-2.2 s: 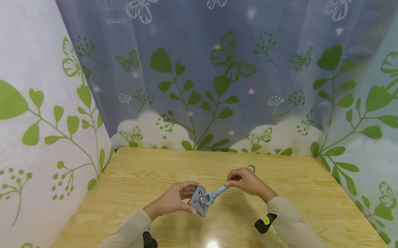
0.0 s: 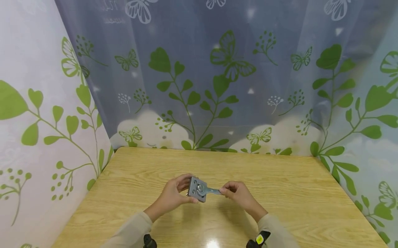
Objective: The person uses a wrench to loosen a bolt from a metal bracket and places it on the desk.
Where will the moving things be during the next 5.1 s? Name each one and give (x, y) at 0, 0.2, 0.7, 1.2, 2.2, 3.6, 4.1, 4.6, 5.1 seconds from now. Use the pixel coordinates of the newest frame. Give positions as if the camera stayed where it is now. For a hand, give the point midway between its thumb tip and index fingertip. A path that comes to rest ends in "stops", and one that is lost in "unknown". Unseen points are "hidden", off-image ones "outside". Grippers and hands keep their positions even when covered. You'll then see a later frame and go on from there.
silver combination wrench: (222, 192) (225, 188) (222, 182) (228, 183) (217, 196) (222, 195) (226, 184) (225, 182) (234, 184)
gray metal bracket with holes: (198, 189) (199, 197) (201, 204) (197, 201) (192, 182) (197, 188) (204, 204) (208, 211) (202, 206)
steel hex bolt: (199, 188) (200, 196) (204, 202) (199, 199) (194, 181) (199, 187) (206, 204) (210, 210) (205, 205)
left hand: (197, 184) (198, 190) (201, 196) (197, 192) (192, 177) (196, 183) (203, 196) (207, 203) (202, 196)
right hand: (219, 187) (219, 185) (218, 180) (222, 180) (216, 193) (217, 190) (220, 185) (219, 185) (228, 184)

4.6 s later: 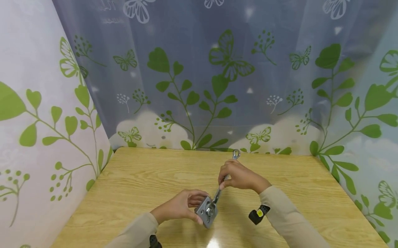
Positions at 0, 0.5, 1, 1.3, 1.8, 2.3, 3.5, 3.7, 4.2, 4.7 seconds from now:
silver combination wrench: (224, 182) (233, 184) (236, 189) (240, 195) (243, 197) stops
gray metal bracket with holes: (207, 211) (201, 206) (195, 187) (192, 185) (193, 184) (193, 185) (197, 187) (198, 188) (199, 189) (201, 190)
steel hex bolt: (209, 210) (204, 205) (198, 185) (194, 183) (196, 182) (196, 183) (199, 187) (200, 188) (200, 190) (202, 191)
left hand: (206, 203) (201, 196) (195, 181) (191, 179) (193, 178) (192, 179) (197, 182) (199, 183) (202, 185) (204, 185)
right hand: (218, 185) (227, 184) (230, 185) (235, 190) (238, 191) (238, 192) (209, 183) (204, 183) stops

